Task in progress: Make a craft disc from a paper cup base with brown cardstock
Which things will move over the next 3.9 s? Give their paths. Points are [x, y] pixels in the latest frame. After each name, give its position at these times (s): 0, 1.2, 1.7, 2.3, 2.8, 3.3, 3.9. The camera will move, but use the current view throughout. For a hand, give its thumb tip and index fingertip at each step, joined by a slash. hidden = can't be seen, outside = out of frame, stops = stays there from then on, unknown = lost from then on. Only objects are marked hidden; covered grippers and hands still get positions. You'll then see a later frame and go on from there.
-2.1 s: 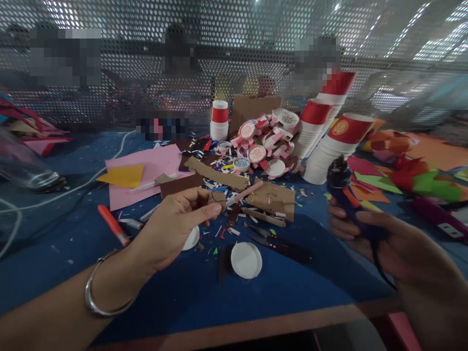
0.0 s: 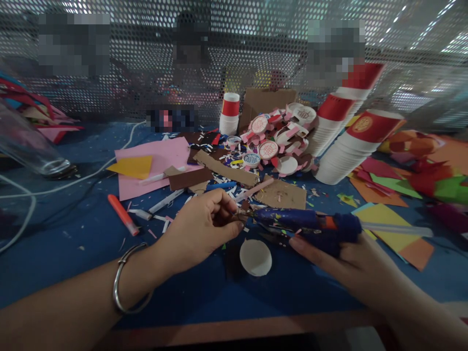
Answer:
blue hot glue gun: [309, 226] [327, 195] [329, 206] stops
small tan cardboard piece: [242, 214] [235, 201] [229, 192] [228, 193] [228, 188] [240, 193] [234, 193]
brown cardstock strip: [243, 212] [243, 212] [243, 212] [246, 205] [249, 199] [255, 199] [262, 187]
left hand: [246, 225]/[236, 216] [237, 206]/[228, 202] [233, 196]/[223, 190] [234, 197]/[223, 190] [233, 189]/[221, 189] [241, 195]/[229, 194] [240, 196]/[231, 194]
right hand: [290, 239]/[282, 236] [315, 203]/[339, 226] [293, 210]/[289, 208] [253, 208]/[249, 210] [259, 195]/[246, 197] [254, 203]/[245, 200] [252, 196]/[247, 186]

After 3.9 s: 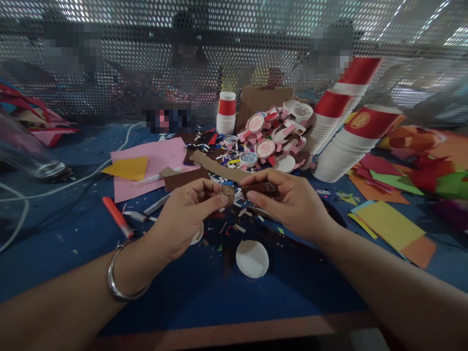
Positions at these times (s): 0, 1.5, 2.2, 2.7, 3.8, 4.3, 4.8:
small tan cardboard piece: [228, 194] hidden hidden [236, 204] hidden [233, 195] [236, 194]
brown cardstock strip: [256, 187] [252, 202] [255, 203] [245, 186] [225, 194] [211, 189] [216, 185]
left hand: [234, 197]/[225, 195] [243, 212]/[236, 219] [242, 212]/[236, 221] [238, 195]/[236, 203] [243, 198]/[235, 190] [241, 196]/[232, 193] [237, 196]/[237, 186]
right hand: [247, 196]/[242, 186] [241, 212]/[233, 204] [242, 216]/[242, 214] [239, 213]/[244, 207] [247, 203]/[245, 205] [299, 206]/[301, 205] [332, 216]/[332, 206]

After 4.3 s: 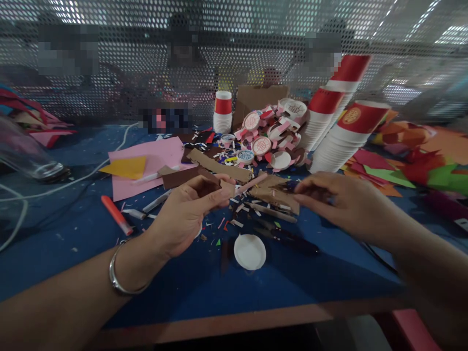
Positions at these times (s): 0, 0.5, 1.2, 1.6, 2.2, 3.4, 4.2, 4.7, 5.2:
blue hot glue gun: [316, 194] [318, 196] [350, 195] [316, 193] [313, 203] [311, 208] [311, 207] [319, 198] [318, 197]
small tan cardboard piece: [229, 189] [232, 188] [232, 190] [234, 192] [236, 197] stops
brown cardstock strip: [207, 182] [211, 180] [212, 181] [214, 185] [215, 190] [217, 194] [217, 194] [215, 192] [214, 191]
left hand: [236, 189]/[228, 187] [233, 190]/[232, 180] [236, 193]/[233, 180] [237, 198]/[233, 190] [243, 205]/[241, 202] [245, 208]/[244, 193] [244, 208]/[242, 192] [243, 207]/[241, 190] [240, 204]/[239, 190]
right hand: [294, 199]/[296, 199] [326, 209]/[327, 200] [348, 211]/[349, 213] [307, 213]/[331, 238] [294, 223]/[315, 249] [294, 222]/[316, 249] [295, 221]/[315, 247] [302, 212]/[340, 236] unknown

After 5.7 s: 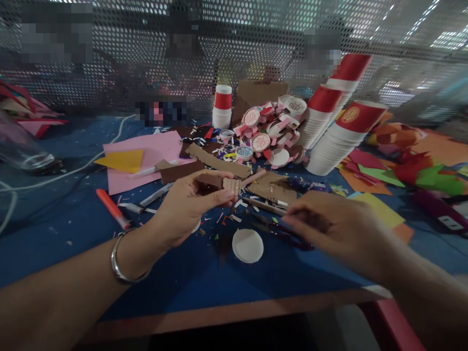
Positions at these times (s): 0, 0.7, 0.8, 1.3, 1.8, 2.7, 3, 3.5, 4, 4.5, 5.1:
small tan cardboard piece: [232, 186] [229, 183] [229, 183] [228, 182] [227, 178] [228, 182] [231, 189] [236, 198] [239, 200] [237, 200] [235, 195]
brown cardstock strip: [211, 180] [207, 178] [207, 178] [206, 177] [207, 175] [209, 176] [213, 180] [221, 186] [227, 186] [225, 185] [223, 179]
brown cardstock strip: [223, 250] [220, 246] [220, 246] [218, 243] [243, 188] [246, 182] [246, 194] [249, 211] [251, 216] [248, 218] [247, 211]
left hand: [239, 192]/[236, 179] [235, 188]/[231, 174] [235, 188]/[231, 174] [234, 186]/[230, 173] [238, 181]/[230, 174] [234, 188]/[231, 174] [236, 194]/[234, 183] [241, 206]/[238, 203] [243, 207]/[241, 199] [242, 206]/[234, 203] [242, 202]/[238, 201]
right hand: [288, 216]/[290, 219] [221, 259]/[219, 242] [221, 255]/[218, 239] [225, 251]/[213, 254] [243, 192]/[238, 187] [245, 188]/[244, 175] [241, 202]/[239, 181] [239, 208]/[237, 191] [238, 214]/[244, 211] [236, 214]/[245, 214] [237, 208]/[243, 210]

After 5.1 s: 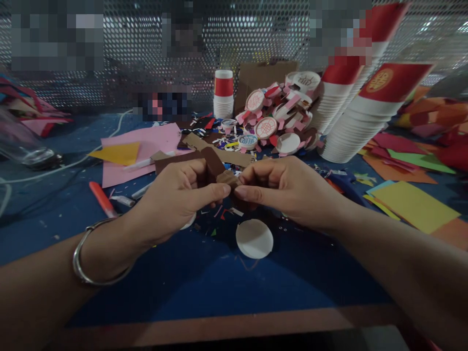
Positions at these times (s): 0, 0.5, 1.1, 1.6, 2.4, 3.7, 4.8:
small tan cardboard piece: [227, 180] [241, 159] [234, 172] [233, 175] [227, 179] [223, 188] [223, 185]
brown cardstock strip: [213, 162] [231, 135] [220, 151] [218, 156] [213, 158] [208, 167] [202, 170]
brown cardstock strip: [243, 200] [254, 183] [251, 193] [250, 196] [244, 200] [241, 208] hidden
white paper cup base: [184, 216] [184, 216] [179, 214] [178, 214] [203, 176] [218, 181] [214, 176]
left hand: [237, 189]/[232, 189] [220, 190]/[215, 187] [179, 206]/[181, 209] [169, 207]/[161, 214] [203, 174]/[202, 170] [221, 193]/[230, 186] [220, 189]/[226, 171]
right hand: [230, 196]/[239, 199] [244, 168]/[253, 178] [237, 181]/[245, 187] [237, 185]/[244, 191] [233, 188]/[241, 199] [224, 201]/[243, 209] [235, 197]/[237, 198]

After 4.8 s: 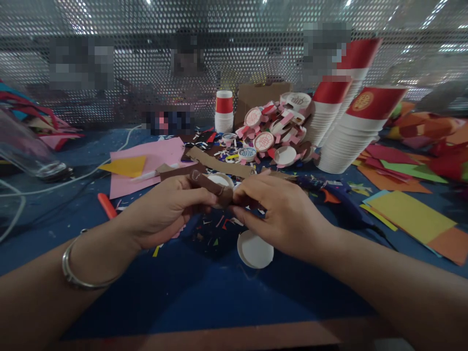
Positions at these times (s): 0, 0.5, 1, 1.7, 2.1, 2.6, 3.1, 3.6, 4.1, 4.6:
small tan cardboard piece: [225, 196] [222, 190] [227, 189] [228, 193] [225, 191] [203, 166] [207, 171] [206, 173] [206, 173] [212, 179]
brown cardstock strip: [206, 182] [200, 179] [206, 180] [205, 179] [203, 177] [178, 158] [183, 160] [184, 164] [184, 165] [191, 175]
brown cardstock strip: hidden [236, 195] [241, 197] [241, 204] [237, 200] [217, 171] [220, 177] [218, 178] [218, 179] [224, 183]
white paper cup base: [217, 187] [214, 185] [219, 194] [221, 192] [218, 188] [196, 164] [200, 168] [200, 170] [199, 171] [205, 178]
white paper cup base: [255, 249] [255, 249] [255, 249] [255, 249] [255, 249] [253, 249] [242, 252] [247, 222] [245, 226] [240, 229]
left hand: [223, 199]/[228, 183] [220, 192]/[223, 179] [226, 196]/[227, 175] [232, 194]/[233, 193] [228, 191]/[227, 190] [208, 164]/[210, 164] [211, 169]/[213, 167] [213, 169]/[212, 167] [214, 170]/[213, 171] [215, 176]/[213, 178]
right hand: [237, 207]/[239, 208] [237, 198]/[238, 194] [233, 196]/[239, 199] [229, 206]/[236, 203] [230, 202]/[235, 199] [236, 257]/[255, 254] [235, 258]/[249, 263] [245, 198]/[240, 203] [238, 211]/[244, 214] [235, 252]/[234, 220]

